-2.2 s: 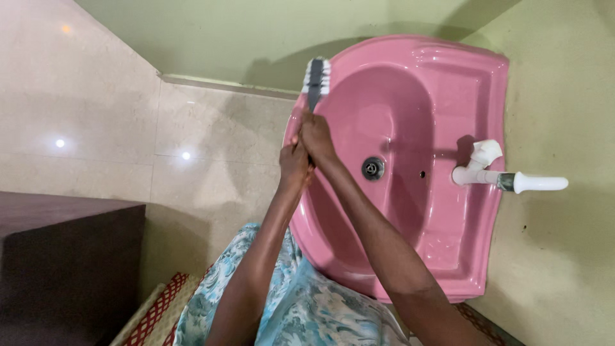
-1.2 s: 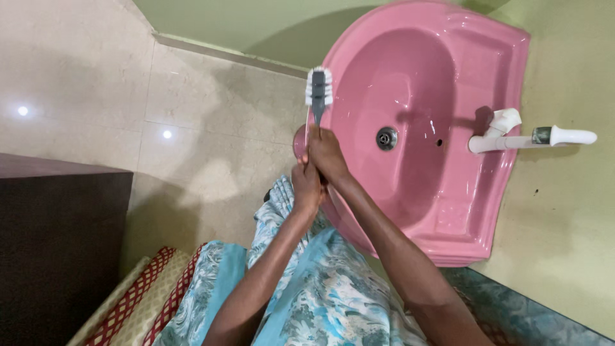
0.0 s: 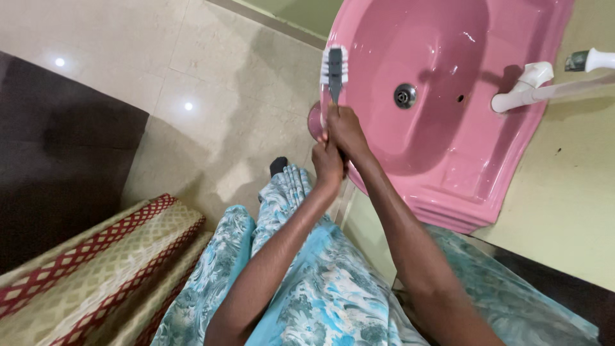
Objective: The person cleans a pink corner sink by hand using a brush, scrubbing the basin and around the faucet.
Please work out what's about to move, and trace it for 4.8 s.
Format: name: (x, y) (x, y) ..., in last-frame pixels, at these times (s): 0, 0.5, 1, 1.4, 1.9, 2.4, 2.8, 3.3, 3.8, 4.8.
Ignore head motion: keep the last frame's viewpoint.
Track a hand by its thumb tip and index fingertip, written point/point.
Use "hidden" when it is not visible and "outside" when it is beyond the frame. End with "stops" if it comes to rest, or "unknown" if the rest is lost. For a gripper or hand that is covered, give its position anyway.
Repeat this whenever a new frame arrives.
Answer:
gray scrub brush with white bristles: (335, 98) (336, 108) (340, 101) (345, 127) (353, 136) (336, 165) (345, 170) (364, 189) (352, 160) (361, 49)
left hand: (329, 131)/(338, 145) (335, 136)/(344, 154) (338, 137)/(355, 161) (353, 177)/(338, 178) (354, 116)/(337, 98) (347, 165)/(336, 165) (346, 174)/(354, 201) (365, 189)/(378, 216) (354, 172)/(354, 183) (335, 82)/(330, 87)
right hand: (332, 101)/(327, 127) (332, 110)/(332, 135) (338, 105)/(328, 121) (343, 130)/(345, 147) (354, 160)/(342, 150) (342, 197)/(344, 174) (353, 202)/(345, 200) (374, 221)/(365, 205) (357, 181)/(345, 180) (350, 71)/(334, 90)

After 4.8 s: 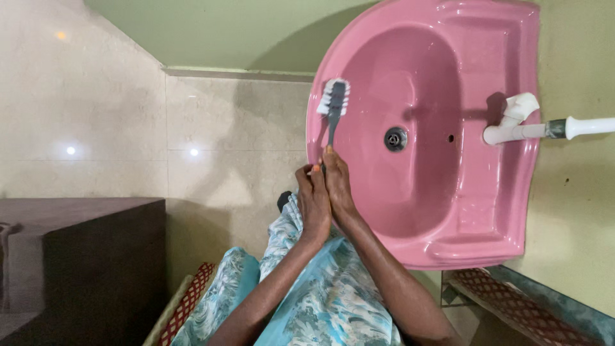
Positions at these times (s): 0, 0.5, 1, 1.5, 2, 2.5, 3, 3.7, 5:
gray scrub brush with white bristles: (332, 131) (317, 99) (306, 56) (327, 34) (337, 27) (365, 10) (375, 12) (448, 23) (444, 116)
left hand: (316, 166)/(314, 166) (313, 141)/(306, 140) (287, 82)/(289, 116) (298, 60)/(293, 92) (305, 52)/(301, 86) (333, 38)/(327, 72) (344, 41)/(337, 74) (416, 43)/(399, 77) (418, 130)/(393, 157)
right hand: (328, 149)/(320, 165) (316, 113)/(306, 132) (298, 63)/(286, 68) (321, 36)/(306, 41) (325, 29)/(313, 39) (355, 15)/(338, 22) (367, 11)/(346, 25) (440, 24)/(419, 32) (436, 117)/(420, 119)

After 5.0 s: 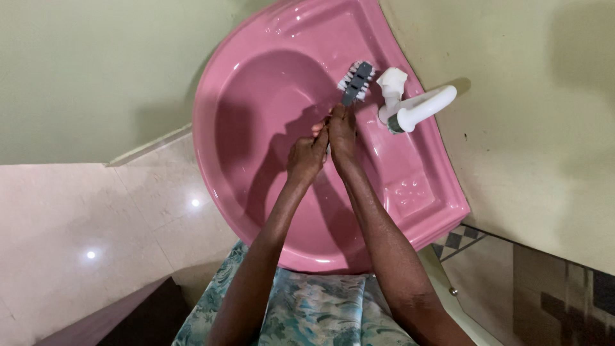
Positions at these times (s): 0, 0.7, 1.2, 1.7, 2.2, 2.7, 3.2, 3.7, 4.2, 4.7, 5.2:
gray scrub brush with white bristles: (345, 104) (393, 157) (395, 149) (400, 137) (392, 192) (398, 216) (409, 200) (414, 198) (440, 141) (441, 105) (440, 104)
left hand: (326, 130)/(323, 161) (375, 186)/(369, 203) (381, 174)/(375, 197) (389, 159)/(384, 179) (383, 200)/(369, 221) (386, 219)/(385, 219) (407, 225)/(411, 227) (406, 212)/(406, 241) (450, 170)/(472, 183) (460, 128)/(470, 122) (470, 123)/(498, 129)
right hand: (341, 106)/(330, 115) (390, 158)/(377, 167) (392, 149)/(382, 154) (400, 137)/(391, 143) (430, 185)/(423, 167) (421, 190)/(411, 189) (419, 195)/(411, 202) (424, 192)/(412, 200) (442, 144)/(433, 135) (439, 118)/(442, 125) (436, 117)/(441, 124)

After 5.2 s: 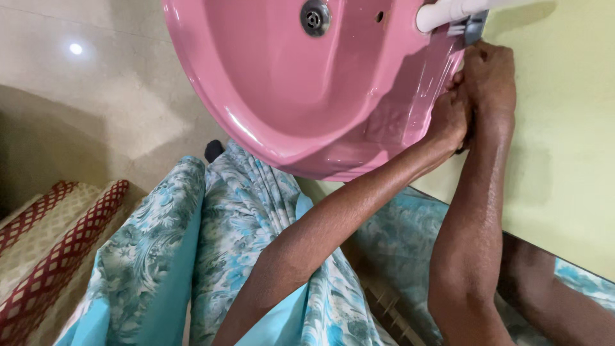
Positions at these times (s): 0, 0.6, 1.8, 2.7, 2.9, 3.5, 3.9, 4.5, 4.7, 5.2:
gray scrub brush with white bristles: (472, 40) (457, 85) (437, 146) (380, 203) (322, 195) (377, 198) (353, 193) (388, 173) (327, 161) (377, 132)
left hand: (467, 86)/(477, 109) (453, 105)/(467, 118) (433, 184)/(444, 202) (357, 257)/(353, 259) (320, 256)/(326, 255) (348, 237)/(343, 240) (327, 240)/(327, 245) (378, 230)/(380, 241) (345, 222)/(354, 235) (391, 170)/(411, 188)
right hand: (471, 49)/(463, 63) (459, 86)/(451, 103) (436, 153)/(431, 166) (448, 229)/(445, 226) (451, 217)/(448, 217) (395, 203)/(399, 205) (346, 206)/(359, 187) (384, 179)/(393, 156) (329, 178)/(334, 153) (379, 138)/(378, 145)

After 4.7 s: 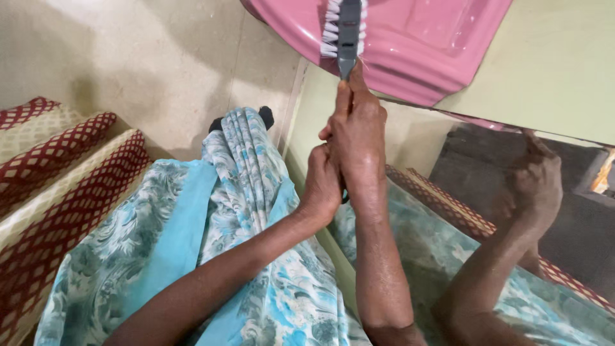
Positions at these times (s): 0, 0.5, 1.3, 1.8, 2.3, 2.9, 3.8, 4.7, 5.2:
gray scrub brush with white bristles: (345, 73) (411, 50) (382, 71) (385, 89) (398, 90) (369, 84) (278, 12) outside outside
left hand: (349, 152)/(356, 169) (415, 102)/(431, 128) (380, 136)/(391, 153) (371, 157)/(376, 171) (370, 148)/(372, 166) (339, 147)/(338, 160) (289, 89)/(297, 117) (265, 51)/(279, 79) (261, 42)/(281, 65)
right hand: (344, 91)/(355, 63) (412, 58)/(407, 70) (382, 88)/(385, 72) (381, 99)/(389, 78) (392, 96)/(398, 75) (357, 96)/(370, 76) (277, 30)/(282, 12) outside outside

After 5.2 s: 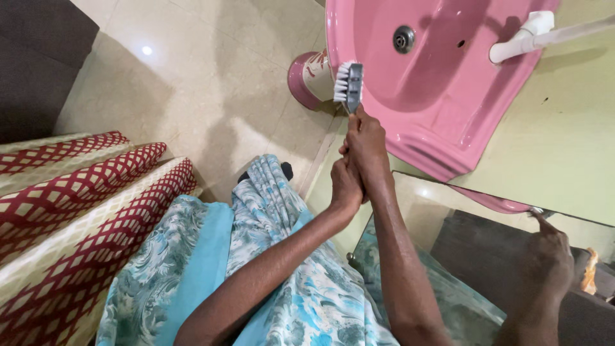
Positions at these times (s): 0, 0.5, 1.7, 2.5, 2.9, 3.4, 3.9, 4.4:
gray scrub brush with white bristles: (352, 111) (349, 79) outside outside outside outside outside outside
left hand: (357, 147)/(365, 162) (355, 120)/(360, 127) outside/(304, 49) outside outside outside outside outside
right hand: (353, 115)/(350, 109) (352, 85)/(342, 85) outside outside outside outside outside outside

